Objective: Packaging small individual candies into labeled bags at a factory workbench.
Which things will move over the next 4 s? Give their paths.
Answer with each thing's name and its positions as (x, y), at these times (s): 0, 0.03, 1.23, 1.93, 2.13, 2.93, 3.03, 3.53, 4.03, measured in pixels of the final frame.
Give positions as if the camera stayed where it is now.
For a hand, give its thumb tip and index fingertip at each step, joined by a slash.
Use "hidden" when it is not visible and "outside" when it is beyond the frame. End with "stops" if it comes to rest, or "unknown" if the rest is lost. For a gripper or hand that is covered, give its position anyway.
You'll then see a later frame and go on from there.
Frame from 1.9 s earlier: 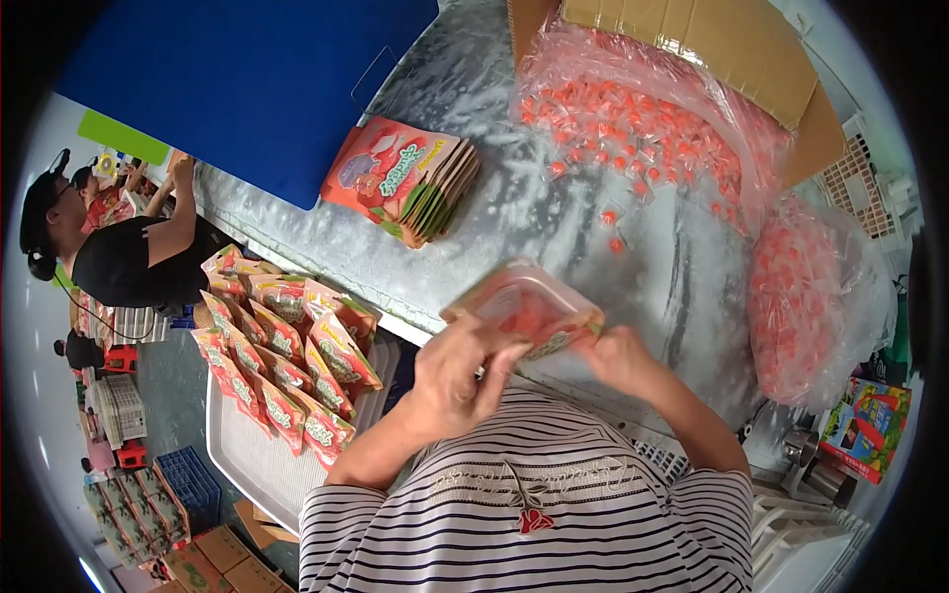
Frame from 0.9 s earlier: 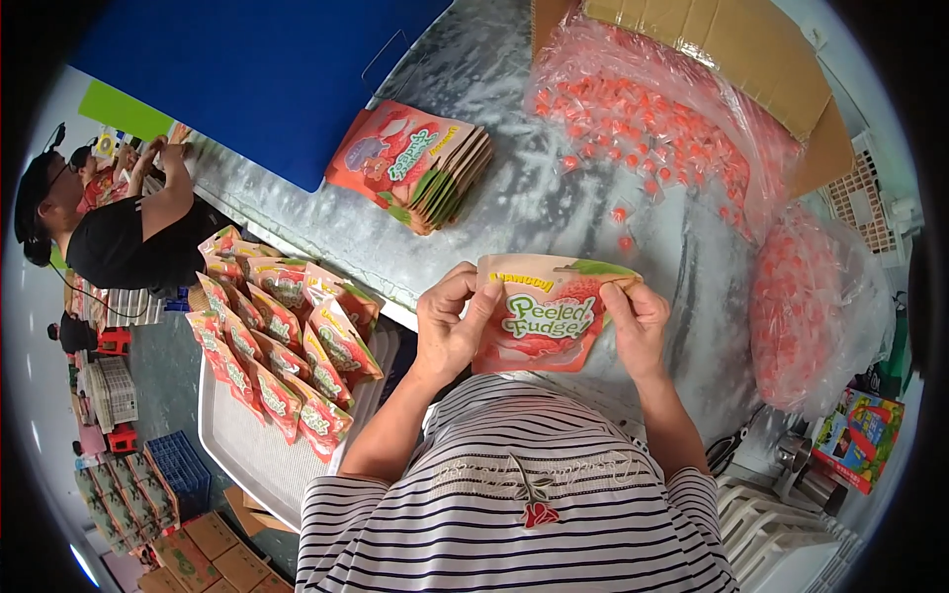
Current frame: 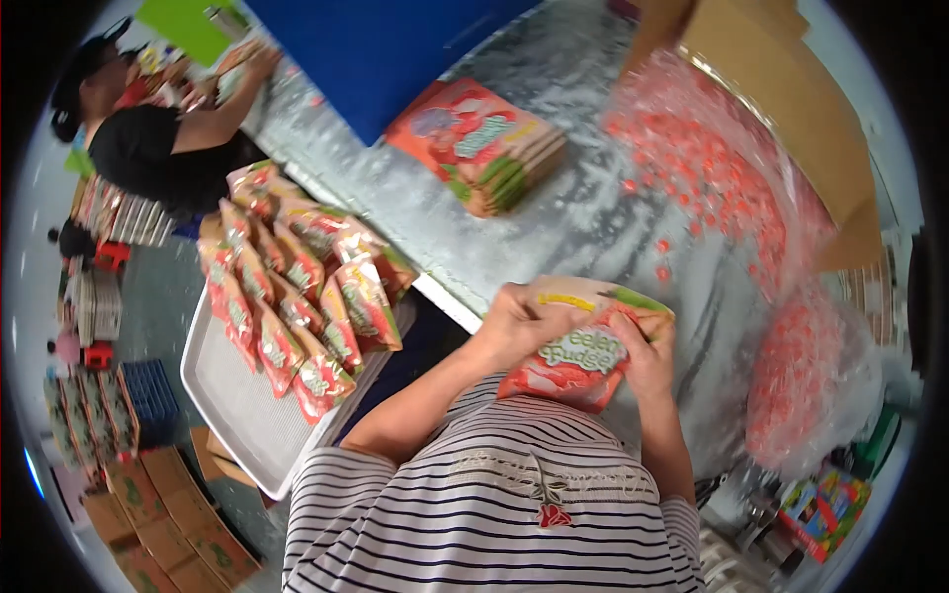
red Peeled Fudge pouch: (581, 348) (581, 346) (266, 350) (258, 364) stops
red Peeled Fudge pouch: (466, 138) (466, 138) (466, 138) (466, 138) (463, 134) (565, 253) (568, 264) (576, 362) (551, 328)
left hand: (573, 313)/(578, 305) (575, 315)/(582, 305) (292, 346)/(251, 339) (474, 193)/(458, 157) (489, 177)/(483, 159) (570, 340)/(590, 302) (579, 359)/(603, 317) (553, 357)/(596, 336) (552, 369)/(571, 358)
right hand: (612, 317)/(600, 322) (612, 317)/(600, 327) (424, 352)/(413, 337) (592, 324)/(585, 316) (605, 330)/(596, 324) (596, 301)/(595, 309) (602, 317)/(606, 327) (575, 365)/(575, 372) (580, 364)/(584, 357)

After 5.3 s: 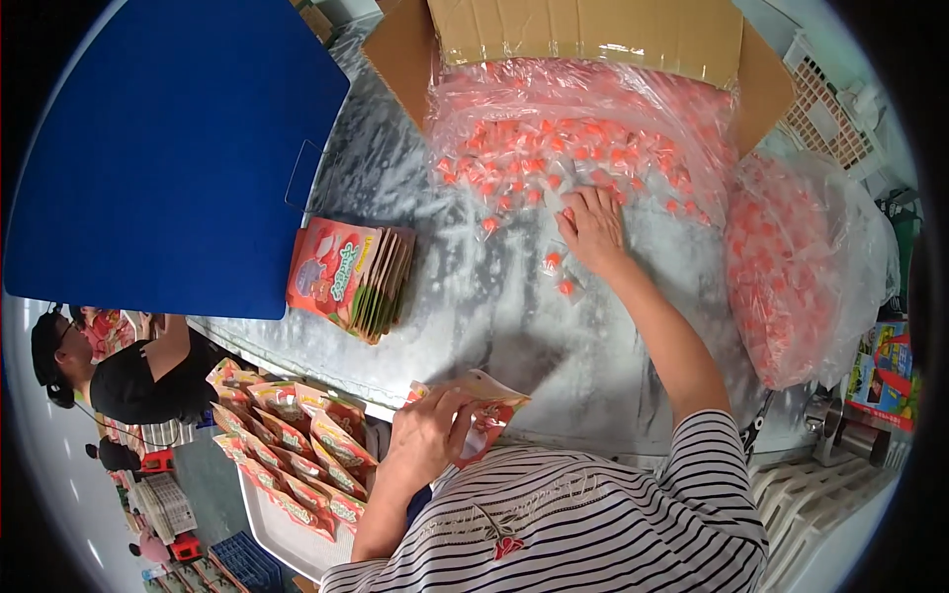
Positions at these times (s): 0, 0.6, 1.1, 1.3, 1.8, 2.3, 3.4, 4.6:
red Peeled Fudge pouch: (474, 415) (487, 433) (485, 439) (490, 438) (485, 421) (485, 411) (471, 409) (470, 405)
handful of wrapped red candies: (590, 200) (624, 341) (610, 341) (596, 350) (530, 382) (547, 378) hidden hidden
left hand: (470, 410)/(466, 397) (472, 421)/(471, 413) (473, 424)/(472, 414) (477, 416)/(478, 404) (508, 413)/(507, 398) (533, 420)/(534, 399) (495, 428)/(494, 415) (459, 418)/(459, 407)
right hand: (562, 219)/(568, 198) (635, 327)/(646, 295) (593, 369)/(596, 317) (592, 365)/(589, 342) (542, 384)/(546, 389) (525, 367)/(532, 357) (535, 385)/(522, 385) (492, 251)/(486, 225)

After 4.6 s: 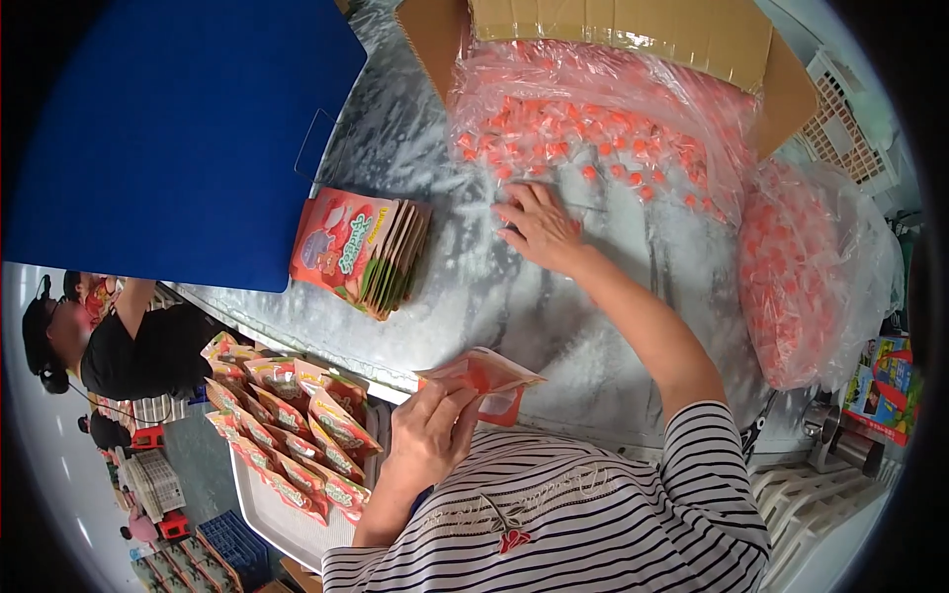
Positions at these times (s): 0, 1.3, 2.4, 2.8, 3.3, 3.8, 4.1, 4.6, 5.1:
red Peeled Fudge pouch: (483, 388) (489, 392) (498, 385) (473, 384) (486, 375) (489, 375) (502, 385) (524, 395) (511, 397)
handful of wrapped red candies: (522, 212) (609, 316) (561, 325) (524, 355) (543, 343) hidden hidden hidden hidden
left hand: (470, 401)/(471, 390) (474, 402)/(479, 394) (513, 392)/(510, 383) (513, 391)/(509, 378) (527, 396)/(522, 385) (533, 399)/(533, 390) (509, 399)/(507, 394) (498, 394)/(490, 391) (537, 422)/(538, 417)
right hand: (504, 233)/(499, 207) (611, 351)/(634, 283) (559, 299)/(552, 307) (527, 358)/(513, 338) (530, 335)/(530, 312) (530, 334)/(539, 322) (544, 306)/(539, 291) (576, 301)/(584, 283) (528, 389)/(529, 373)

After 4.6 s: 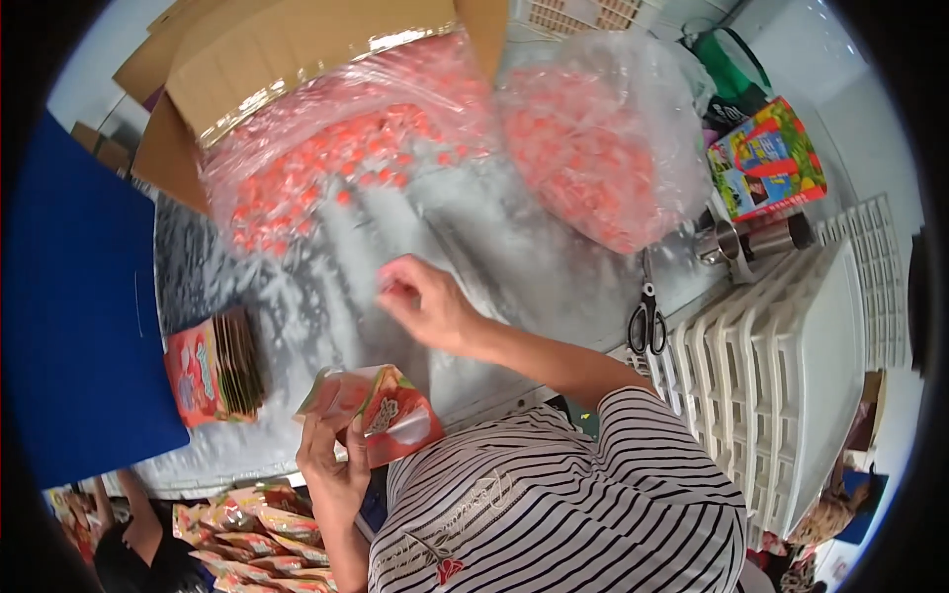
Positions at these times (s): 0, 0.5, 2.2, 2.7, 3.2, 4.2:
red Peeled Fudge pouch: (378, 414) (366, 421) (336, 436) (346, 422) (346, 424) (362, 408)
handful of wrapped red candies: hidden hidden (407, 305) (420, 318) (425, 322) (369, 315)
left hand: (355, 425)/(349, 426) (403, 429)/(396, 425) (326, 464)/(321, 463) (339, 447)/(332, 450) (342, 447)/(335, 445) (362, 428)/(356, 422)
right hand: (379, 308)/(376, 289) (375, 406)/(367, 393) (416, 319)/(385, 277) (440, 337)/(422, 296) (449, 314)/(428, 280) (352, 303)/(344, 291)

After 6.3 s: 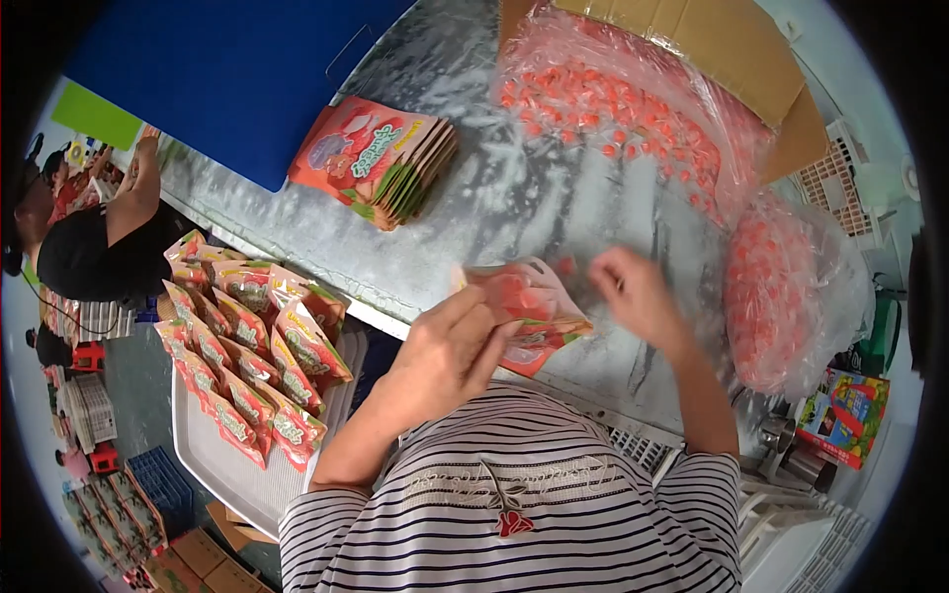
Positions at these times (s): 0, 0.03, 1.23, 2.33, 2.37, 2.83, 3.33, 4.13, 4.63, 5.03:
red Peeled Fudge pouch: (522, 314) (522, 312) (524, 326) (533, 309) (532, 307) (534, 315) (543, 333) (376, 250) (153, 374) (180, 369)
left hand: (514, 332)/(514, 323) (509, 330)/(510, 322) (555, 386)/(561, 370) (497, 274)/(515, 281) (492, 272)/(511, 278) (477, 257)/(497, 278) (521, 289)/(529, 274) (447, 315)/(335, 274) (187, 378)/(145, 384) (208, 380)/(189, 374)
right hand: (593, 296)/(588, 277) (589, 309)/(586, 292) (557, 395)/(569, 363) (590, 291)/(596, 254) (589, 289)/(597, 250) (605, 278)/(592, 271) (581, 283)/(568, 283) (433, 274)/(430, 282) (435, 309)/(426, 300) (676, 292)/(664, 293)

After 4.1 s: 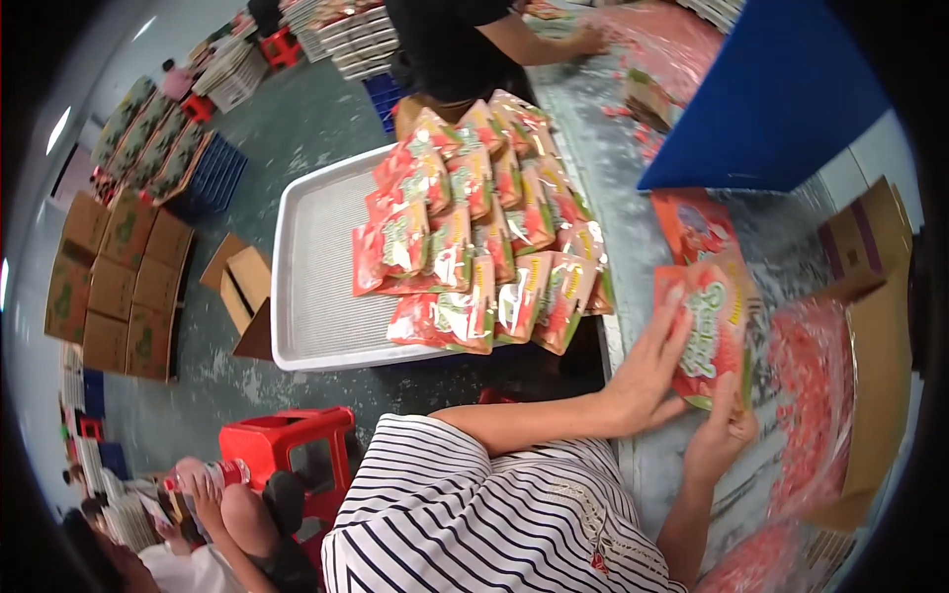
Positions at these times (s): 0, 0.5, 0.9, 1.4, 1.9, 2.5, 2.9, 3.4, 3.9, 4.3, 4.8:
red Peeled Fudge pouch: (709, 329) (388, 130) (379, 154) hidden hidden hidden hidden hidden hidden hidden hidden
stainless steel mug: outside outside outside outside outside outside hidden (796, 582) hidden hidden hidden
left hand: (676, 399)/(683, 310) (403, 172)/(374, 126) (386, 189)/(378, 166) (658, 296)/(688, 286) (694, 358)/(704, 340) (691, 354)/(701, 337) (692, 364)/(704, 352) stops
right hand: (725, 380)/(706, 377) (661, 385)/(654, 372) (718, 519)/(711, 513) outside outside outside outside unknown

